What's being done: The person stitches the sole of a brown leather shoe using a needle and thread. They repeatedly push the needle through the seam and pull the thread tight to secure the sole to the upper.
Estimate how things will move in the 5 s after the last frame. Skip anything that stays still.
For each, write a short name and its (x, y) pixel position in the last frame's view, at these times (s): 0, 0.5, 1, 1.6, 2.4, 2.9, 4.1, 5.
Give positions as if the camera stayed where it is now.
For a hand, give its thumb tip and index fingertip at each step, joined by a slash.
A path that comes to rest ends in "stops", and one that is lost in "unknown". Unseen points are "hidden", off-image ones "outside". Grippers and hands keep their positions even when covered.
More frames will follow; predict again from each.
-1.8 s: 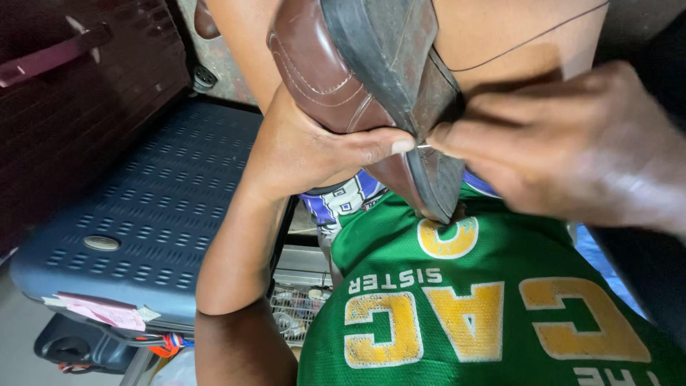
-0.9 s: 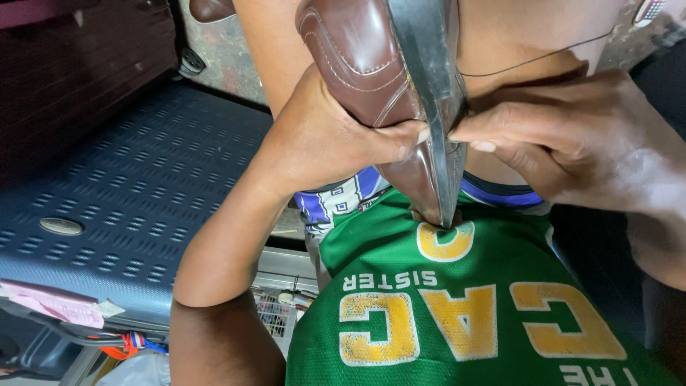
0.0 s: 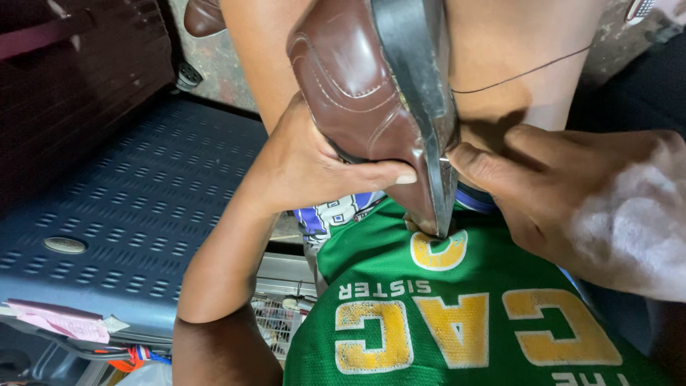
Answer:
brown leather shoe with black sole: (384, 99) (387, 98) (411, 99) (400, 102) (374, 99) (372, 97) (433, 70) (433, 70)
stitching awl with yellow handle: (450, 160) (489, 155) (538, 149) (536, 137) (469, 140) (457, 141) hidden (549, 145)
black thread: (523, 73) (523, 73) (294, 101) (538, 67) (515, 64) (510, 58) (493, 121) (475, 144)
left hand: (408, 179)/(399, 133) (417, 169)/(402, 133) (226, 58)/(233, 69) (332, 142)/(324, 136) (359, 133)/(366, 102) (367, 138)/(375, 96) (420, 157)/(400, 135) (380, 103)/(382, 76)
right hand: (503, 193)/(451, 142) (482, 171)/(467, 155) (504, 152)/(496, 141) (495, 145)/(489, 134) (482, 157)/(477, 134) (477, 158)/(469, 127) (523, 137)/(588, 128) (513, 174)/(518, 168)

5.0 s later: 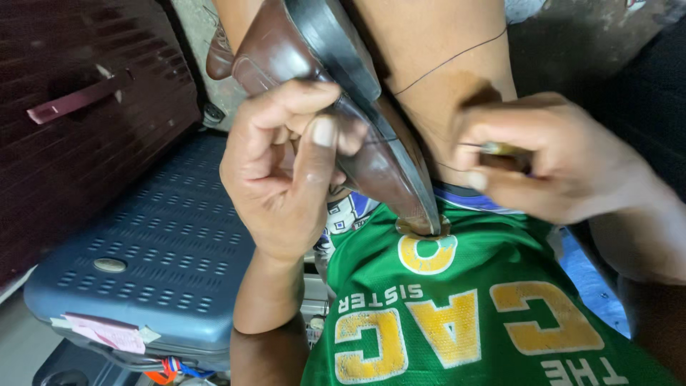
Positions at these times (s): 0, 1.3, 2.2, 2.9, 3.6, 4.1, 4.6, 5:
brown leather shoe with black sole: (343, 107) (316, 105) (335, 121) (339, 119) (338, 124) (344, 134) (350, 137) (351, 128)
stitching awl with yellow handle: (498, 150) hidden (470, 153) (476, 163) (524, 143) (489, 99) (493, 113) (474, 139)
black thread: (429, 155) (445, 113) (432, 135) (432, 144) (451, 157) (501, 75) (524, 80) (447, 123)
left hand: (321, 132)/(318, 110) (460, 227)/(389, 74) (291, 162)/(277, 163) (307, 156)/(315, 131) (312, 161)/(319, 146) (330, 178)/(333, 143) (336, 176)/(339, 143) (318, 172)/(334, 128)
right hand: (469, 180)/(472, 175) (463, 150)/(448, 117) (418, 199)/(432, 124) (430, 210)/(437, 97) (479, 154)/(489, 146) (476, 127)/(473, 148) (451, 128)/(464, 152) (471, 110)/(448, 137)

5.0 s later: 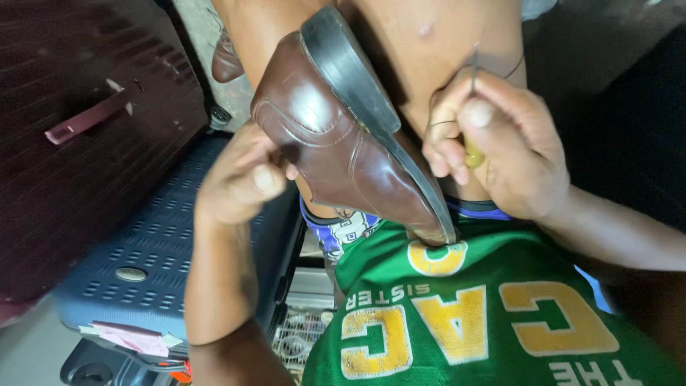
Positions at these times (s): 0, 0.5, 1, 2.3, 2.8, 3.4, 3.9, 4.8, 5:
brown leather shoe with black sole: (345, 131) (325, 139) (316, 142) (333, 137) (331, 135) (333, 133) (331, 134) (325, 132) (325, 134)
stitching awl with yellow handle: (473, 139) (474, 127) (377, 183) (391, 169) (392, 170) (390, 167) (385, 167) (385, 158) (385, 160)
black thread: (445, 122) (471, 109) (499, 96) stops
left hand: (314, 176)/(330, 130) (326, 180)/(319, 147) (306, 197)/(294, 131) (353, 179)/(334, 147) (353, 179)/(338, 154) (357, 177)/(342, 153) (353, 180)/(335, 153) (349, 169)/(334, 138) (348, 171)/(334, 148)
right hand: (469, 110)/(446, 137) (474, 137)/(446, 121) (413, 187)/(381, 177) (436, 177)/(391, 157) (438, 178)/(397, 158) (423, 177)/(404, 160) (419, 175)/(398, 158) (422, 168)/(395, 148) (420, 164)/(398, 152)

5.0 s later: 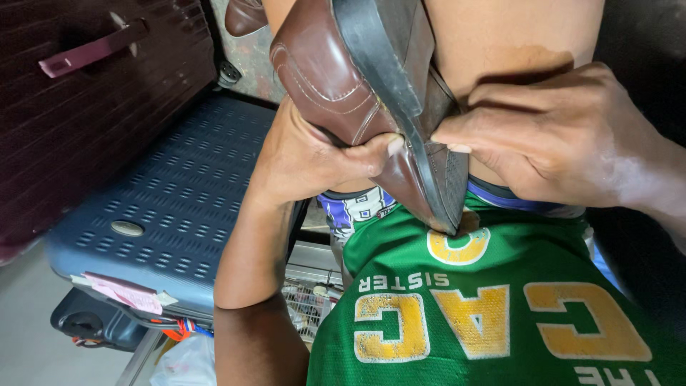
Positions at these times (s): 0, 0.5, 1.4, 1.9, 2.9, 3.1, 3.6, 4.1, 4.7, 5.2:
stitching awl with yellow handle: (434, 140) (437, 142) (441, 141) (443, 147) (451, 139) (462, 141) (457, 145) (459, 152) hidden hidden
left hand: (393, 147)/(382, 121) (395, 150)/(384, 120) (401, 167)/(387, 122) (410, 174)/(384, 78) (425, 164)/(402, 103) (423, 163)/(404, 92) (419, 159)/(409, 131) (422, 169)/(406, 111) (436, 163)/(403, 70) (435, 153)/(404, 78)
right hand: (472, 149)/(450, 133) (464, 150)/(450, 135) (484, 160)/(453, 123) (501, 165)/(453, 125) (483, 158)/(468, 126) (498, 145)/(469, 124) (476, 171)/(469, 130) (511, 162)/(472, 131) (523, 187)/(476, 149) (489, 142)/(489, 128)

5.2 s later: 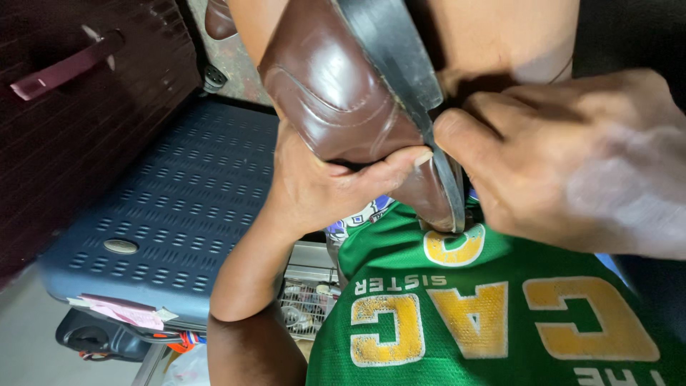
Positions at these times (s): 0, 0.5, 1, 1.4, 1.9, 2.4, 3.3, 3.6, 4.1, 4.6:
brown leather shoe with black sole: (364, 107) (383, 111) (394, 105) (384, 104) (378, 105) (368, 107) (372, 110) (374, 111) (380, 112) (380, 112)
stitching awl with yellow handle: hidden (519, 122) (525, 100) (520, 99) (508, 119) (448, 128) (465, 137) (474, 136) hidden hidden
black thread: (563, 70) (563, 70) hidden hidden hidden (575, 62) (485, 125) (465, 139) (493, 111) (468, 165)
left hand: (420, 160)/(384, 88) (240, 77)/(244, 108) (352, 130)/(339, 121) (327, 134)/(315, 139) (325, 116)/(341, 125) (370, 131)/(388, 109) (368, 144)/(380, 115) (360, 155)/(366, 124) (323, 172)/(302, 148) (453, 140)/(459, 117)
right hand: (474, 145)/(473, 132) (482, 135)/(476, 120) (479, 130)/(472, 112) (475, 133)/(466, 113) (477, 136)/(461, 118) (476, 145)/(464, 123) (488, 164)/(497, 122) (517, 156)/(576, 126) (531, 143)/(591, 116) (466, 195)/(467, 130)

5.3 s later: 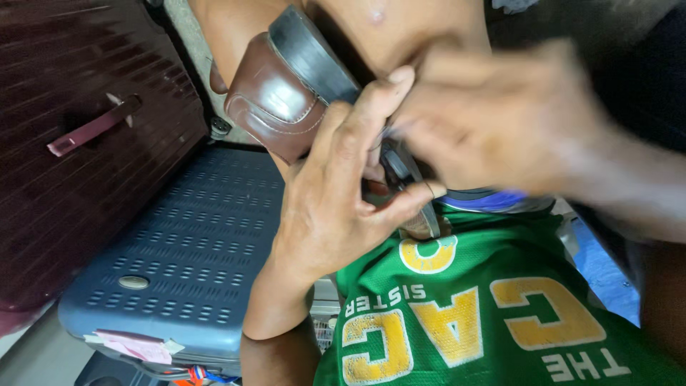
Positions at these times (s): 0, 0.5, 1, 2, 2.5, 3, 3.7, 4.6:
brown leather shoe with black sole: (322, 113) (316, 117) (336, 126) (336, 121) (336, 127) (344, 130) (350, 128) (298, 171)
stitching awl with yellow handle: hidden hidden (514, 110) (447, 146) (457, 152) (529, 77) (466, 93) (430, 171)
black thread: (413, 172) (432, 96) (450, 121) (420, 135) (422, 135) (464, 124) (498, 52) (450, 101)
left hand: (440, 193)/(394, 80) (433, 192)/(382, 82) (284, 140)/(283, 131) (307, 156)/(308, 136) (330, 159)/(325, 147) (325, 172)/(334, 147) (361, 144)/(357, 111) (307, 208)/(316, 177)
right hand: (420, 135)/(416, 110) (476, 136)/(464, 107) (508, 112)/(471, 69) (402, 191)/(401, 100) (432, 196)/(416, 99) (513, 88)/(502, 109) (432, 110)/(456, 129) (384, 192)/(415, 172)

